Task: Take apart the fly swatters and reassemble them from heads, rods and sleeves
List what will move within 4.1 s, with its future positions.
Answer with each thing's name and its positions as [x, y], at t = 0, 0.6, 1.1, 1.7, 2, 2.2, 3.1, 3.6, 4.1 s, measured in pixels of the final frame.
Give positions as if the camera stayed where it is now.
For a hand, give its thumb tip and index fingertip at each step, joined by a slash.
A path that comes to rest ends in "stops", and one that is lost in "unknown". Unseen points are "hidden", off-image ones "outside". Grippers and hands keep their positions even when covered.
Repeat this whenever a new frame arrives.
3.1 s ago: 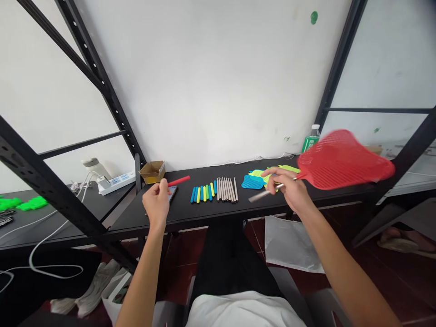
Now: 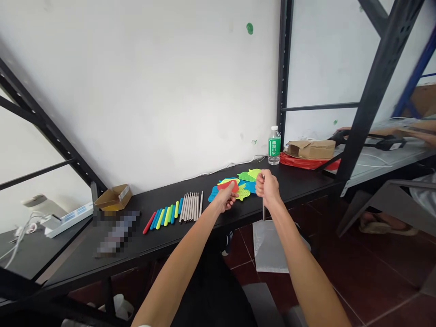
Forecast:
silver metal rod: [264, 199] [213, 197] [213, 204] [203, 205] [200, 208] [199, 208] hidden hidden hidden
left hand: [238, 181]/[239, 195] [216, 210]/[221, 216] [207, 253]/[214, 253] [193, 281]/[198, 281] [189, 275]/[195, 276] [191, 278]/[197, 279] [161, 226]/[154, 218] [162, 230]/[162, 222] [166, 228]/[168, 216]
right hand: [259, 170]/[265, 180] [209, 202]/[210, 201] [211, 206]/[213, 201] [202, 206]/[207, 203] [198, 207]/[203, 204] [196, 208]/[201, 204] [185, 222]/[190, 206] [183, 226]/[185, 210] [182, 224]/[186, 208]

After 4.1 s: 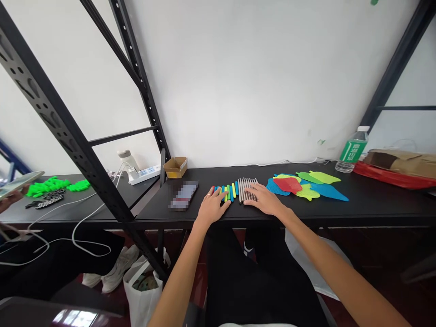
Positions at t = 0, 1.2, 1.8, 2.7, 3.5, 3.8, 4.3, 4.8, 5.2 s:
silver metal rod: hidden hidden hidden [261, 188] [289, 192] [283, 192] [273, 188] [269, 190] [274, 184]
left hand: [229, 201]/[228, 191] [228, 199]/[229, 192] [228, 199]/[229, 192] [211, 194]/[212, 188] stops
right hand: [244, 202]/[244, 189] [238, 202]/[234, 193] [241, 197]/[237, 192] [264, 192]/[270, 196] [281, 195]/[283, 202] [277, 196]/[277, 204] [269, 191]/[273, 198] [266, 195]/[269, 200] [269, 187]/[269, 191]

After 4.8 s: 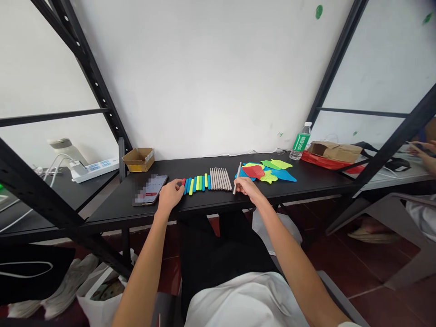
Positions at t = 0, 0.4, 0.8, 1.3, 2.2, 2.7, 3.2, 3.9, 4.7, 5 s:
red handle sleeve: [183, 183] [182, 185] [182, 184] [178, 184] [215, 184] [214, 184] [215, 185] [216, 181] stops
silver metal rod: [237, 178] [241, 172] [249, 178] [252, 182] [247, 181] [245, 183] [246, 183] stops
left hand: [182, 187]/[184, 182] [182, 188]/[182, 183] [181, 190]/[180, 195] [173, 190]/[172, 191] [208, 179]/[209, 186] [207, 179]/[208, 185] [207, 180]/[208, 186] [208, 184]/[207, 180] [207, 181]/[206, 182] [207, 180]/[205, 187]
right hand: [235, 182]/[238, 187] [237, 175]/[237, 178] [245, 176]/[239, 178] [253, 178]/[246, 180] [258, 174]/[248, 180] [255, 176]/[245, 181] [253, 177]/[244, 181] [251, 177]/[247, 179] stops

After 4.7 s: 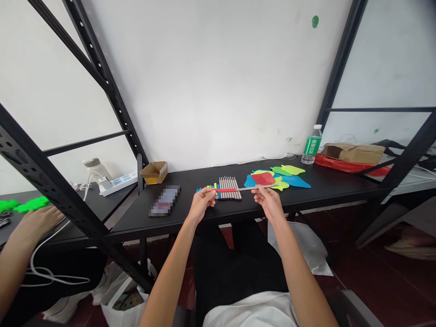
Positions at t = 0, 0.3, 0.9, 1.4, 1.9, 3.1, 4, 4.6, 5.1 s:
left hand: [216, 191]/[215, 192] [216, 190]/[215, 196] [216, 189]/[216, 201] [215, 189]/[215, 204] [216, 189]/[215, 205] [220, 194]/[217, 202] stops

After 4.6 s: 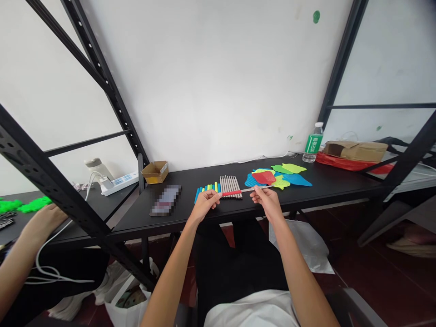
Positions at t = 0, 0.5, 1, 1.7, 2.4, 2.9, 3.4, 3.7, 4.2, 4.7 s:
right hand: [255, 187]/[252, 191] [255, 186]/[252, 191] [254, 187]/[252, 192] [254, 186]/[252, 194] [260, 183]/[258, 191] stops

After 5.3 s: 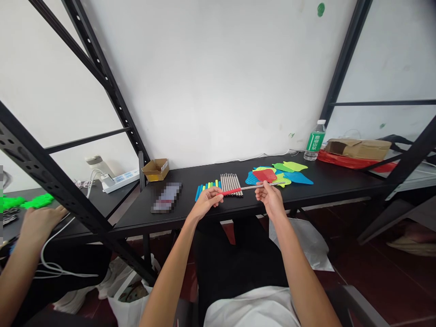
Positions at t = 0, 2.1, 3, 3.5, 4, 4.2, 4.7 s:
red handle sleeve: [231, 192] [207, 197] stops
silver metal rod: [256, 186] [209, 171] [209, 175] [210, 176] [206, 176] [210, 176] [211, 177]
left hand: [223, 195]/[223, 194] [208, 184]/[215, 185] [208, 183]/[213, 191] [209, 184]/[214, 187] [206, 182]/[211, 191] [209, 183]/[212, 191] [211, 184]/[217, 184]

